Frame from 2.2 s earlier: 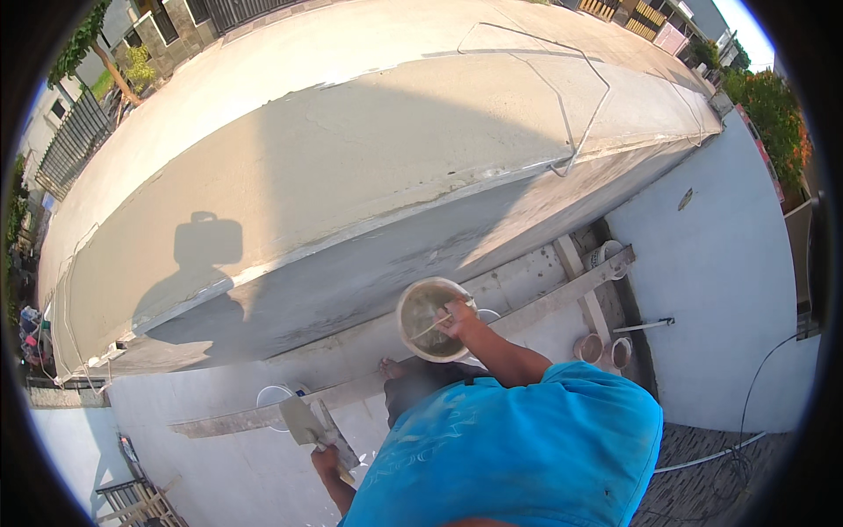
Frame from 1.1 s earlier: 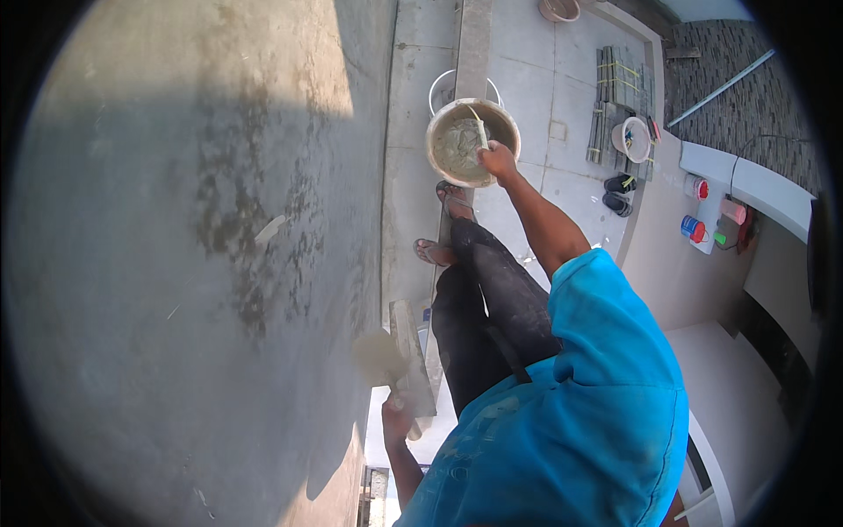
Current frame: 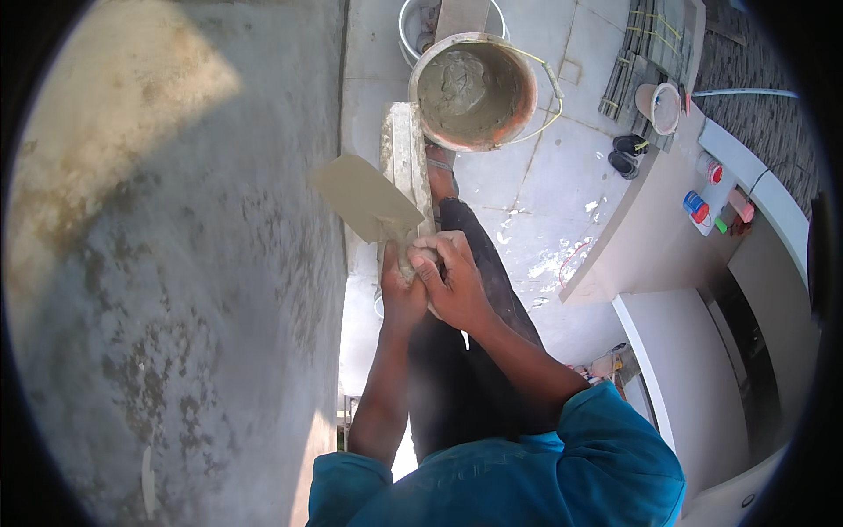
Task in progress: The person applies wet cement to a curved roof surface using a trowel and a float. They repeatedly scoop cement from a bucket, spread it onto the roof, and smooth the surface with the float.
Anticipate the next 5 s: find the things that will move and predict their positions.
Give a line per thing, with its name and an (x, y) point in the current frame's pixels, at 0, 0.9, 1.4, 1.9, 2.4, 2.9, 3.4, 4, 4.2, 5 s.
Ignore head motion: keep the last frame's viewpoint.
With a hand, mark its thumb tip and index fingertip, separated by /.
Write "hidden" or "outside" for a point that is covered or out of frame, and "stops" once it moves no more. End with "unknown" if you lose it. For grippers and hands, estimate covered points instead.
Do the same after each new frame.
wooden-handled trowel: (379, 211) (510, 108) (466, 111) (475, 115) (515, 110) (473, 126) (469, 126) (511, 130) (525, 130) (721, 400)
long rectangular metal float: (406, 178) (370, 115) (386, 88) (404, 79) (421, 86) (433, 96) (433, 93) (413, 89) (400, 97) (514, 237)
left hand: (424, 259)/(413, 244) (418, 107)/(396, 110) (426, 104)/(404, 98) (451, 95)/(431, 86) (470, 108)/(453, 97) (473, 117)/(466, 103) (469, 123)/(463, 114) (440, 101)/(436, 104) (431, 103)/(423, 105) (417, 288)/(439, 244)
right hand: (416, 265)/(422, 241) (510, 139)/(515, 143) (493, 139)/(491, 125) (503, 124)/(491, 113) (529, 117)/(532, 102) (481, 135)/(484, 131) (476, 128)/(459, 132) (534, 155)/(511, 162) (549, 160)/(525, 166) (731, 438)/(694, 427)

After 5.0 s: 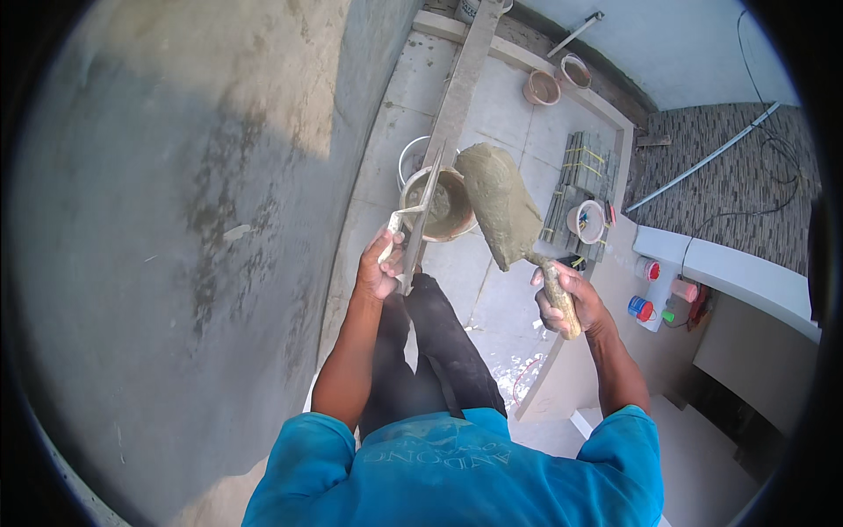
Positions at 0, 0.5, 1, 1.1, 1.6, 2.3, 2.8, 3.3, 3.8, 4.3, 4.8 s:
wooden-handled trowel: (516, 237) hidden hidden hidden hidden hidden hidden hidden outside hidden (226, 492)
long rectangular metal float: (421, 221) (375, 156) (336, 309) (329, 323) (333, 357) (326, 349) (239, 451) (182, 438) (128, 423) hidden hidden
left hand: (383, 234)/(394, 227) (373, 237)/(391, 196) (309, 347)/(322, 328) (297, 359)/(318, 339) (288, 385)/(336, 347) (337, 389)/(328, 344) (291, 470)/(240, 421) (143, 443)/(75, 294) (245, 430)/(101, 404) unknown

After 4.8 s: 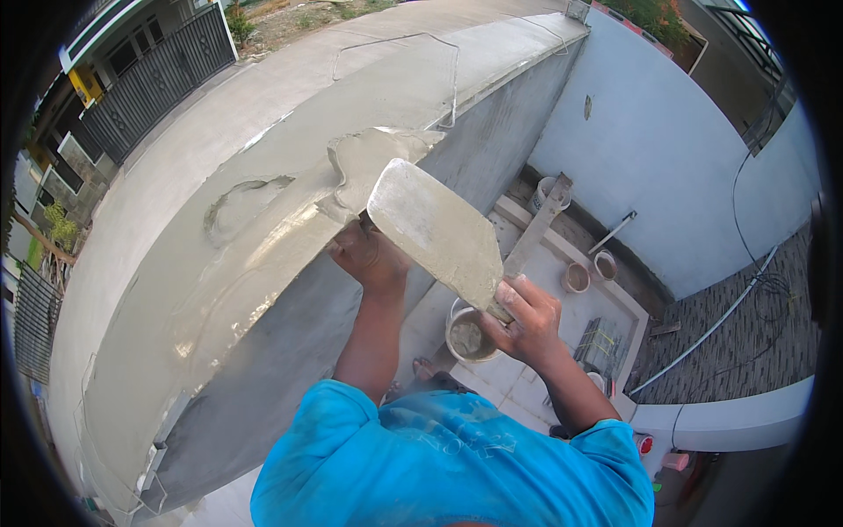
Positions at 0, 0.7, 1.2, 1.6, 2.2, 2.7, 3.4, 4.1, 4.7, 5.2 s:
wooden-handled trowel: (454, 250) (428, 139) (312, 290) (160, 354) (93, 392) (121, 387) (103, 278) (285, 274) (283, 403) (288, 425)
long rectangular metal float: (290, 250) (166, 306) (134, 405) (148, 422) outside outside (149, 447) (337, 306) (368, 117) (295, 184)
left hand: (345, 211)/(343, 183) (143, 352)/(135, 297) (141, 444)/(124, 400) (180, 457)/(170, 412) outside outside (219, 523)/(207, 466) (332, 383)/(363, 365) (302, 449)/(289, 455) (300, 461)/(291, 462)
right hand: (481, 310)/(486, 284) (450, 232)/(452, 196) (372, 265)/(339, 254) (226, 350)/(186, 341) (105, 384)/(99, 352) (115, 366)/(135, 354) (177, 354)/(175, 280) (354, 345)/(353, 299) (402, 126)/(407, 97) (291, 174)/(308, 148)

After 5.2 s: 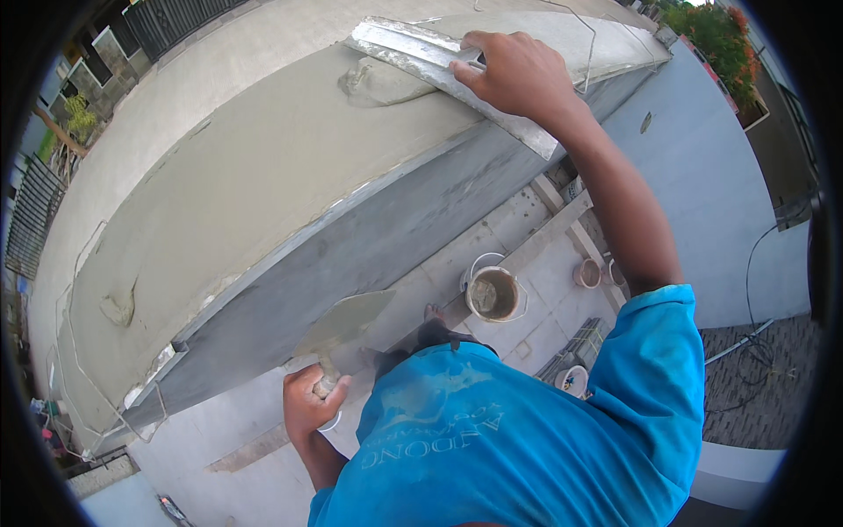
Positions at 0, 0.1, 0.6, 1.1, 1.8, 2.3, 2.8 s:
wooden-handled trowel: (337, 339) (332, 337) (328, 331) (323, 342) (300, 352) (313, 338) (318, 343)
long rectangular metal float: (454, 79) (481, 76) (548, 66) (460, 72) (540, 61) (538, 53) (520, 53)
left hand: (344, 383)/(330, 383) (342, 382)/(328, 383) (343, 376)/(331, 378) (337, 384)/(325, 389) (320, 394)/(312, 398) (331, 382)/(322, 386) (336, 385)/(328, 391)
right hand: (462, 67)/(476, 53) (486, 63)/(498, 52) (543, 49)/(554, 50) (459, 47)/(469, 38) (535, 45)/(548, 52) (539, 30)/(538, 41) (521, 32)/(519, 43)

